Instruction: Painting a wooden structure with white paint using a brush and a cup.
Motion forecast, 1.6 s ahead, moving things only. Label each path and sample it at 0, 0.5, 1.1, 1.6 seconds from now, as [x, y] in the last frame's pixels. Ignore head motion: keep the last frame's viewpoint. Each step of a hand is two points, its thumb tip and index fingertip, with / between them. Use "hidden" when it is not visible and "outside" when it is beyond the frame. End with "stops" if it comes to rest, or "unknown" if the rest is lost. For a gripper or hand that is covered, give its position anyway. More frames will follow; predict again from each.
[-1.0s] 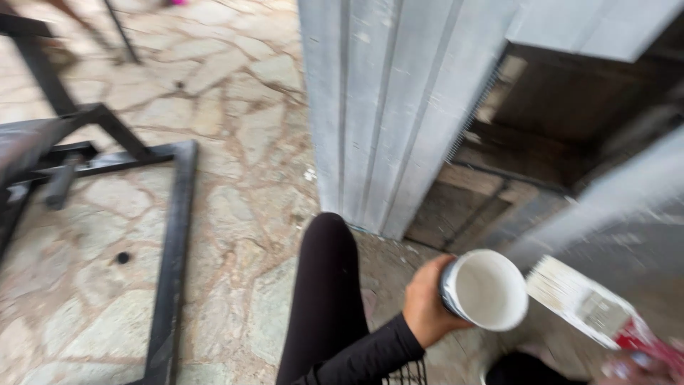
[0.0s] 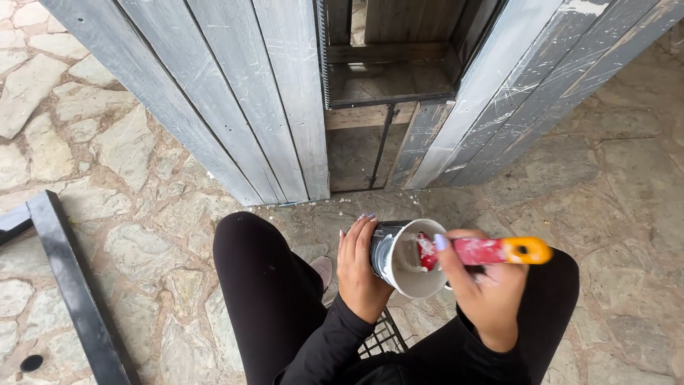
paint cup with dark patterned outside and white inside: [411, 258] [413, 259] [406, 253] [402, 244]
paintbrush with red and yellow handle: [470, 251] [472, 248] [491, 240] [483, 236]
right hand: [440, 243]/[443, 247] [443, 239]/[446, 249] [482, 226]/[475, 235] [499, 217]/[489, 233]

